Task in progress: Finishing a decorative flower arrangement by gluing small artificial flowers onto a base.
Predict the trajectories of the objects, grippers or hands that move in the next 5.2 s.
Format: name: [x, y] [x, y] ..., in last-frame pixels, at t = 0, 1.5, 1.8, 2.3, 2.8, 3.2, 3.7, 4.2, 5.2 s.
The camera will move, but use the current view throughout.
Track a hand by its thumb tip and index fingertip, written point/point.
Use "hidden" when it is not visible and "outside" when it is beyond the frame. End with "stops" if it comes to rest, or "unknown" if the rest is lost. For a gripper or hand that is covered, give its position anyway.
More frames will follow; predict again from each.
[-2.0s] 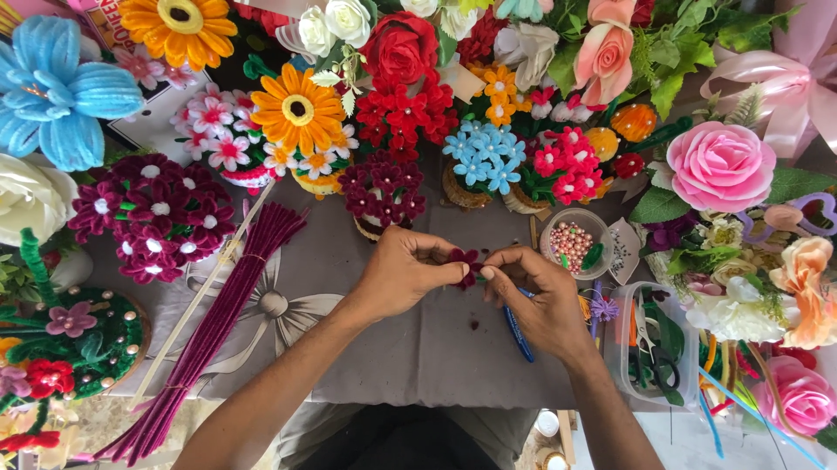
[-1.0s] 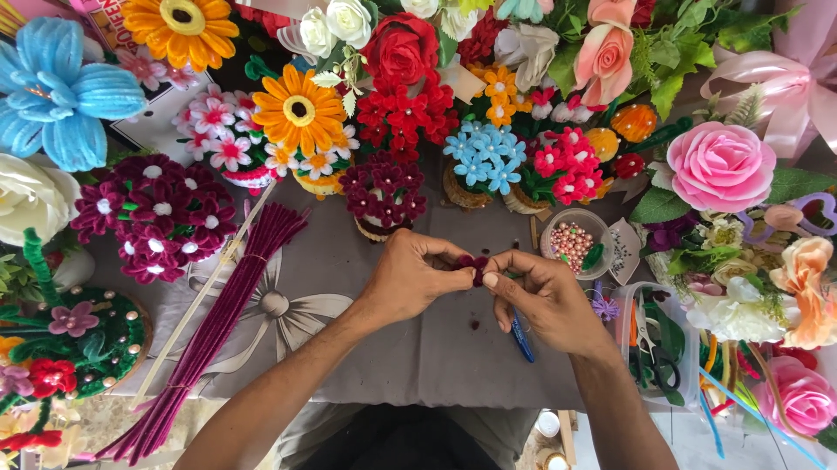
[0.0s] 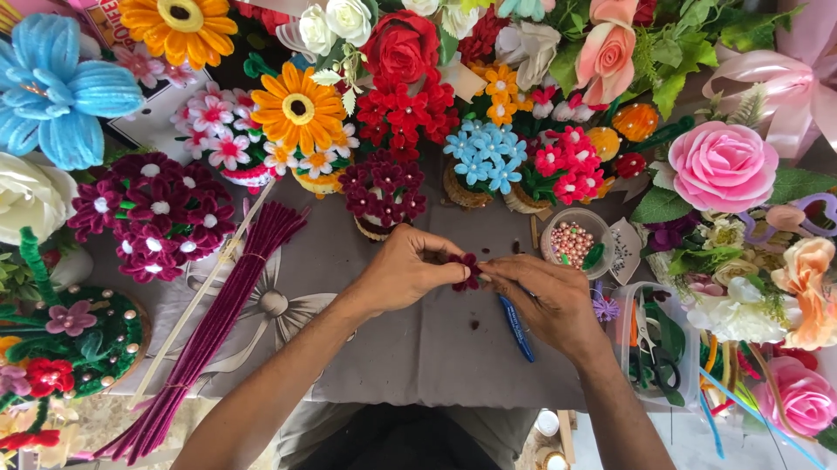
left hand: [473, 270]/[475, 267] [469, 265]/[473, 255] [470, 268]/[470, 256] [477, 272]/[473, 257] [470, 271]/[469, 261] [469, 273]/[473, 270] [467, 284]/[470, 284] [467, 281]/[470, 280] [471, 272]/[475, 263]

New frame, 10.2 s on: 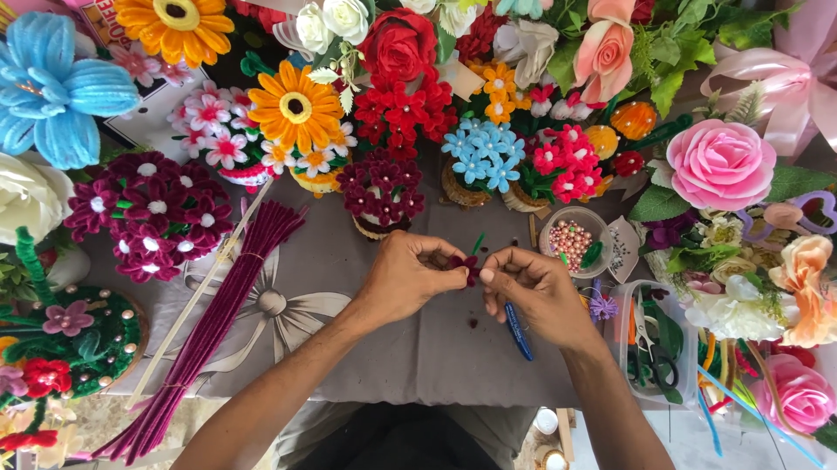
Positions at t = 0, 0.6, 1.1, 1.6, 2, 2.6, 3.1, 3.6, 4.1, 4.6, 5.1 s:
right hand: [484, 276]/[483, 280] [479, 273]/[477, 277] [485, 270]/[484, 266] [483, 270]/[478, 255] [488, 278]/[479, 269] [493, 274]/[486, 259] [490, 269]/[486, 268] [480, 271]/[473, 273] [482, 272]/[479, 269] [485, 259]/[483, 256] [488, 273]/[481, 258]

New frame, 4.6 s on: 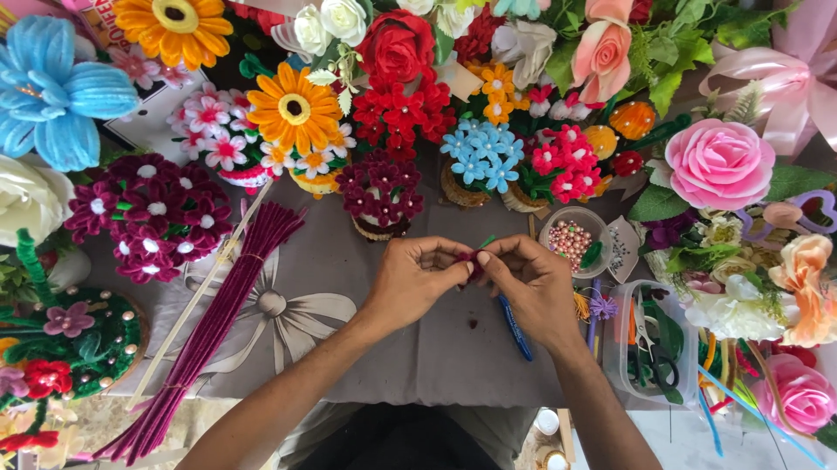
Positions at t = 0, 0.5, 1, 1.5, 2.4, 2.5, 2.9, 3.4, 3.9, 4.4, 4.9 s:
left hand: [472, 267]/[475, 254] [468, 269]/[464, 260] [468, 275]/[465, 267] [466, 276]/[463, 266] [473, 267]/[470, 260] [474, 268]/[471, 260] [478, 268]/[474, 260] [470, 266]/[467, 258] [480, 297]/[482, 247] [481, 284]/[479, 257] [483, 289]/[479, 246]
right hand: [483, 258]/[481, 256] [486, 272]/[479, 258] [488, 275]/[482, 270] [489, 274]/[479, 269] [487, 271]/[483, 274] [485, 270]/[481, 274] [481, 271]/[474, 274] [479, 271]/[475, 275] [481, 268]/[470, 262] [463, 275]/[456, 272] [465, 275]/[464, 271]

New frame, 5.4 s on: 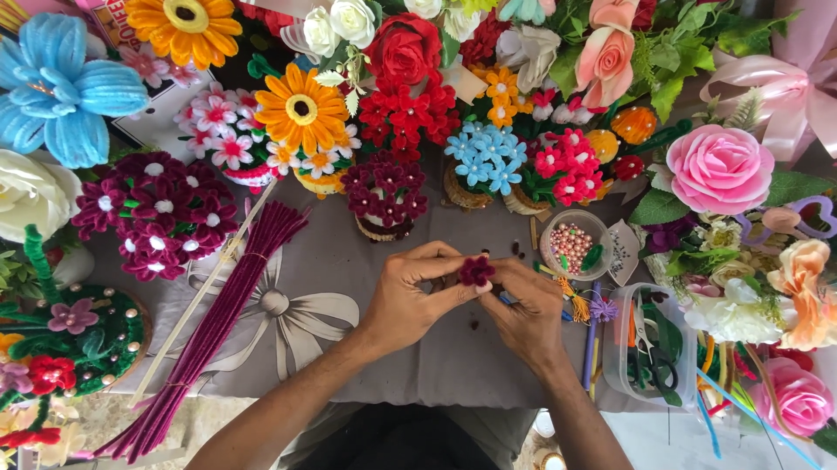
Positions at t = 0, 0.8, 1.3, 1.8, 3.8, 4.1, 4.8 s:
left hand: [485, 285]/[485, 255] [496, 288]/[487, 253] [494, 283]/[492, 250] [489, 282]/[488, 251] [492, 293]/[490, 276] [496, 289]/[496, 269] [469, 285]/[479, 255]

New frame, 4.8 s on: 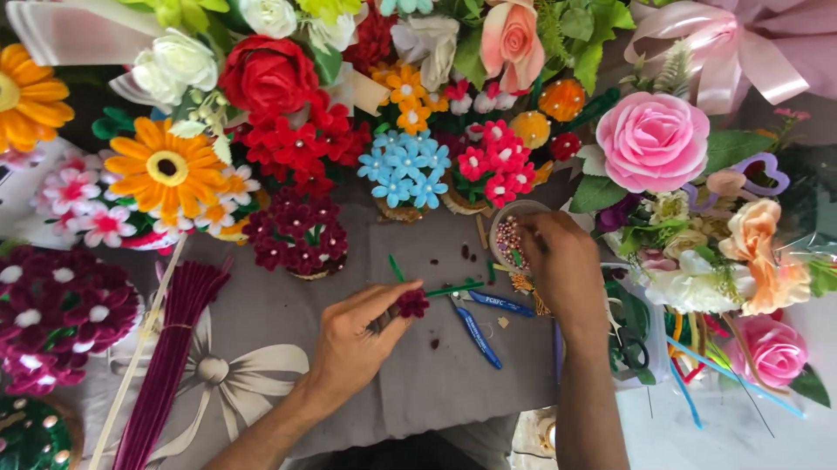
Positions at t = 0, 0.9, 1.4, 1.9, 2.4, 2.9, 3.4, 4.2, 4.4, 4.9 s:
small burgundy pipe-cleaner flower with green stem: [412, 303] [413, 305] [411, 302] [412, 305] [410, 305] [407, 302] [395, 296] [374, 284] [375, 276] [387, 289]
left hand: [414, 312]/[417, 281] [416, 313]/[419, 284] [414, 310]/[417, 283] [416, 314]/[418, 284] [411, 311]/[415, 285] [408, 311]/[411, 283] [398, 301]/[401, 278] [385, 281]/[386, 269] [386, 272]/[387, 262] [401, 287]/[399, 269]
right hand: [523, 235]/[518, 223] [514, 234]/[514, 241] [525, 233]/[527, 223] [521, 237]/[509, 234] [517, 239]/[511, 238] [515, 231]/[512, 239] [406, 348]/[410, 346] [541, 411]/[533, 422] [541, 407]/[535, 413] [419, 335]/[422, 318]

